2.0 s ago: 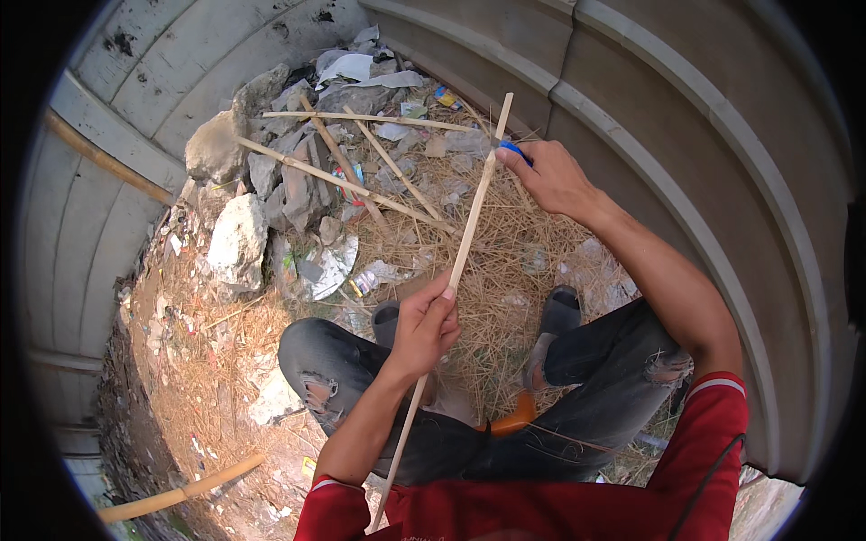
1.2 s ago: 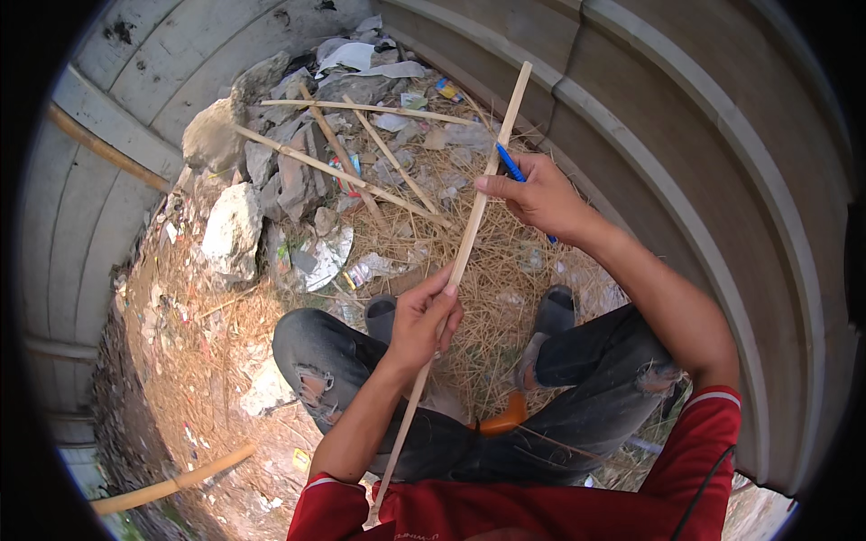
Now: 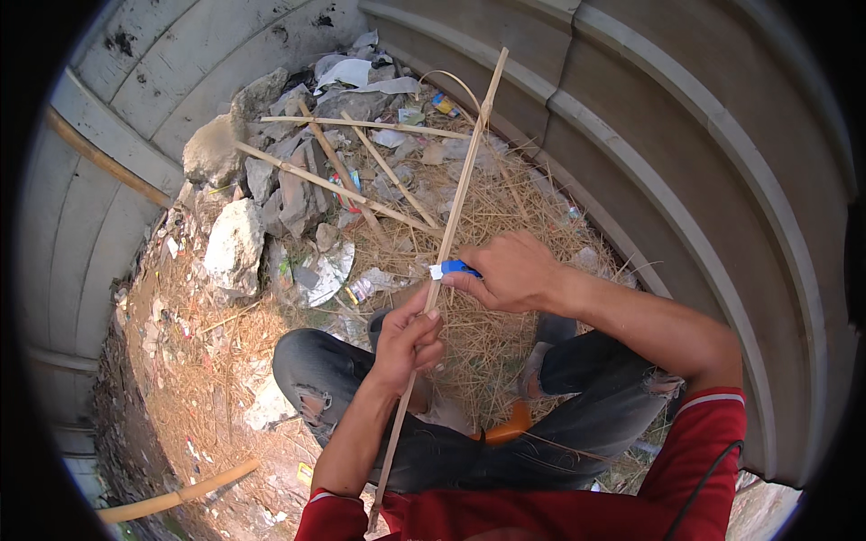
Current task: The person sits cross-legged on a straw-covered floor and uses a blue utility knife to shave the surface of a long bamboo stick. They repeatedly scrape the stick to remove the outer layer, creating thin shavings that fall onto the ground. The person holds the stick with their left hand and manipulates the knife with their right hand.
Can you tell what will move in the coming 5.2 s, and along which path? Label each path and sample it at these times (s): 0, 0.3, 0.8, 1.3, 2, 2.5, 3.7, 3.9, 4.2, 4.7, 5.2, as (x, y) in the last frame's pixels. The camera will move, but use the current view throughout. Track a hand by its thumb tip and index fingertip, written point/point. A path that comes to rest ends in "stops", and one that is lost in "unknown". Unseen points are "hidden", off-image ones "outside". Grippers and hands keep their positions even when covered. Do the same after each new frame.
long bamboo strip: (434, 288) (471, 289) (442, 283) (445, 281) (475, 281) (474, 291) hidden hidden (312, 300) (430, 286) (490, 246)
blue utility knife: (463, 269) (603, 113) (462, 281) (469, 260) (552, 143) (565, 132) (517, 180) (498, 195) (498, 233) (490, 206) (538, 151)
left hand: (437, 314)/(444, 279) (457, 326)/(470, 296) (438, 291)/(455, 285) (443, 302)/(454, 281) (467, 316)/(475, 294) (465, 318)/(475, 299) unknown
right hand: (457, 256)/(481, 255) (599, 107)/(608, 138) (452, 285)/(478, 281) (466, 256)/(491, 260) (534, 146)/(556, 154) (539, 140)/(553, 129) (497, 207)/(530, 200) (480, 221)/(506, 216) (445, 199)/(443, 229) (454, 179)/(453, 199) (504, 108)/(493, 125)

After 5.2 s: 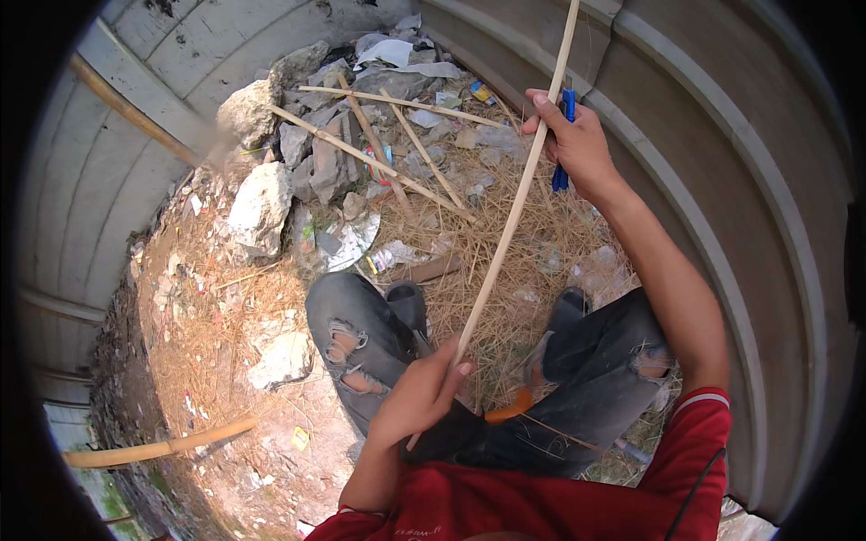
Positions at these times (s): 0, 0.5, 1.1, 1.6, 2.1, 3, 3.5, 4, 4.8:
long bamboo strip: (513, 219) (450, 155) (464, 183) (431, 193) (479, 210) (492, 192) (457, 193) (462, 214) (531, 252)
blue utility knife: (564, 138) (478, 201) (477, 194) (483, 197) (514, 147) (639, 126) (462, 279) (470, 258) (621, 109)
left hand: (466, 363)/(466, 334) (432, 234)/(462, 222) (445, 269)/(466, 256) (414, 271)/(444, 257) (436, 296)/(461, 284) (439, 325)/(462, 307) (438, 295)/(452, 277) (439, 305)/(460, 293) (449, 365)/(472, 359)
right hand: (536, 96)/(526, 111) (468, 211)/(482, 199) (477, 198)/(498, 200) (478, 209)/(489, 202) (493, 171)/(514, 183) (634, 130)/(637, 151) (459, 286)/(477, 280) (470, 252)/(488, 250) (615, 103)/(621, 121)

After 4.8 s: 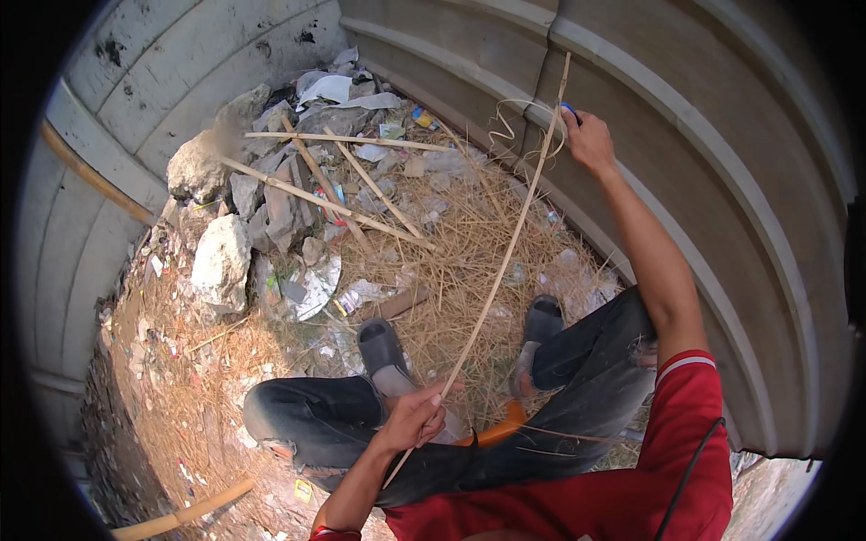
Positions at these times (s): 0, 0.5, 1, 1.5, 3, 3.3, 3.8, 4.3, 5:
long bamboo strip: (502, 270) (512, 294) (477, 292) (427, 353) (410, 338) (427, 326) (432, 330) (435, 333) (441, 337)
blue utility knife: (571, 114) (590, 110) (543, 119) (517, 89) (451, 241) (446, 253) (478, 212) (493, 178) (506, 199)
left hand: (439, 397)/(461, 386) (440, 433)/(461, 410) (447, 406)/(465, 358) (421, 329)/(445, 317) (409, 325)/(425, 303) (423, 328)/(436, 304) (427, 335)/(447, 313) unknown
right hand: (565, 108)/(573, 125) (573, 103)/(571, 114) (514, 123)/(523, 136) (472, 97)/(483, 110) (443, 262)/(441, 243) (455, 258)/(442, 244) (447, 229)/(454, 230) (467, 187)/(489, 183) (462, 178)/(470, 199)

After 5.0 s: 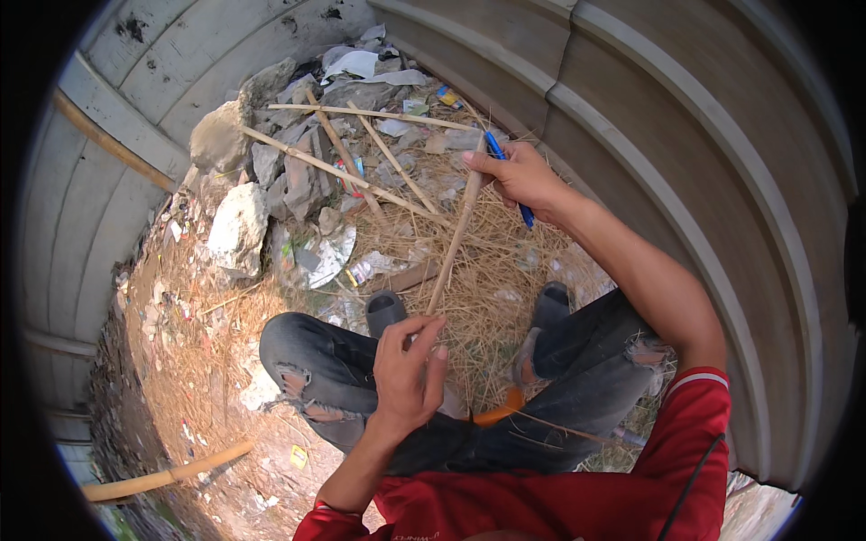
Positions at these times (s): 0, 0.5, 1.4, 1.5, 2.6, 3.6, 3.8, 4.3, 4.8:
long bamboo strip: (433, 308) (378, 307) (295, 173) (287, 175) (364, 164) (365, 163) (370, 155) (372, 162) (354, 161)
blue utility knife: (507, 176) (551, 163) (555, 457) (555, 457) hidden hidden hidden hidden hidden
curved machete: (629, 437) (629, 437) (629, 431) (629, 430) (752, 316) (493, 245) (446, 280) (451, 268) (439, 251)
left hand: (457, 365)/(454, 321) (328, 362)/(335, 325) (399, 229)/(396, 229) (397, 232)/(395, 232) (405, 213)/(403, 214) (407, 213)/(405, 210) (412, 213)/(409, 211) (408, 211)/(407, 212) (404, 214)/(403, 212)
right hand: (464, 153)/(472, 174) (509, 118)/(501, 149) (592, 421)/(592, 426) (598, 418)/(595, 422) (669, 374)/(677, 358) (518, 273)/(534, 275) (467, 318)/(482, 312) (475, 321)/(482, 324) (475, 286)/(472, 302)

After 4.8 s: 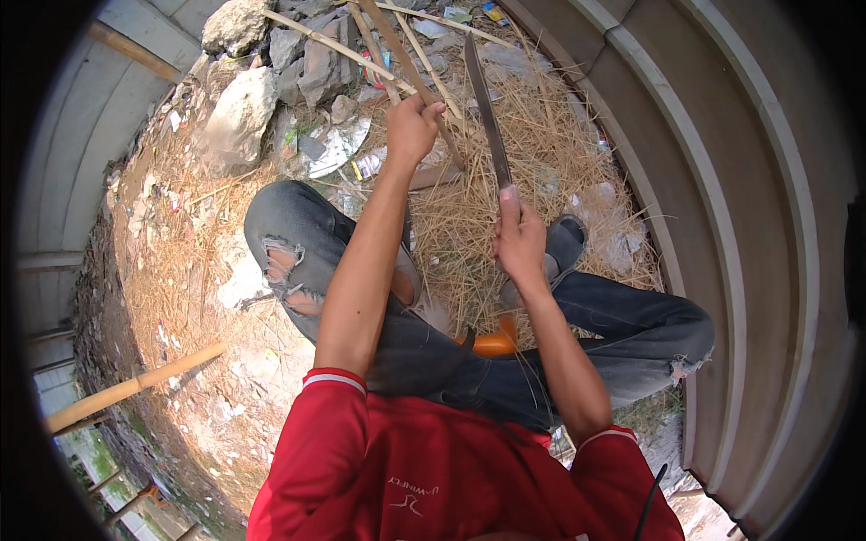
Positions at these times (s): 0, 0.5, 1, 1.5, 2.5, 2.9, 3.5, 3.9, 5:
long bamboo strip: (392, 41) (405, 36) (373, 29) (416, 34) (380, 17) (373, 24) (390, 30) (378, 34) (329, 45)
curved machete: (492, 135) (487, 176) (476, 210) (482, 184) (488, 193) (467, 194) (499, 150) (485, 146) (472, 200)
left hand: (438, 105)/(436, 104) (440, 105)/(438, 104) (432, 103)/(432, 104) (448, 112)/(455, 117) (433, 97)/(435, 114) (428, 98)/(428, 116) (426, 108)/(430, 107) (422, 115)/(426, 112) (411, 118)/(415, 115)
right hand: (504, 198)/(495, 215) (497, 220)/(497, 246) (482, 248)/(482, 266) (482, 239)/(488, 243) (497, 234)/(496, 259) (472, 250)/(473, 265) (493, 220)/(491, 239) (490, 209)/(490, 231) (475, 231)/(478, 247)

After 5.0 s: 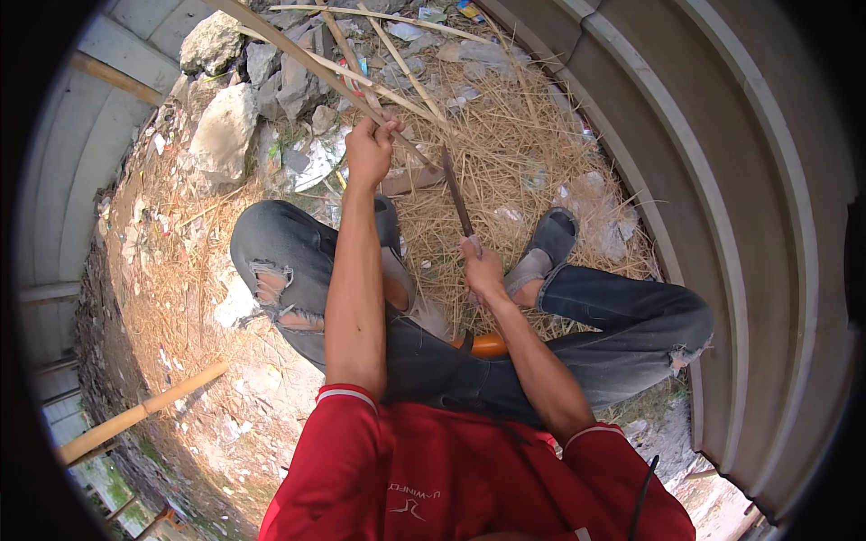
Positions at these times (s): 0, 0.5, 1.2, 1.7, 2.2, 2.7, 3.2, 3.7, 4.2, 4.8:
long bamboo strip: (304, 60) (282, 75) (307, 80) (337, 69) (342, 66) (288, 66) (307, 71) (317, 78) (268, 104) (323, 57)
curved machete: (459, 203) (462, 216) (462, 169) (460, 212) (521, 118) (453, 144) (492, 96) (482, 143) (475, 142) (518, 184)
right hand: (464, 234)/(469, 250) (463, 242)/(465, 261) (471, 213)/(472, 239) (462, 245)/(461, 261) (461, 196)/(462, 205) (478, 218)/(488, 203) (458, 162)/(468, 184) (466, 211)/(468, 226) (455, 212)/(464, 222) (495, 229)/(498, 236)

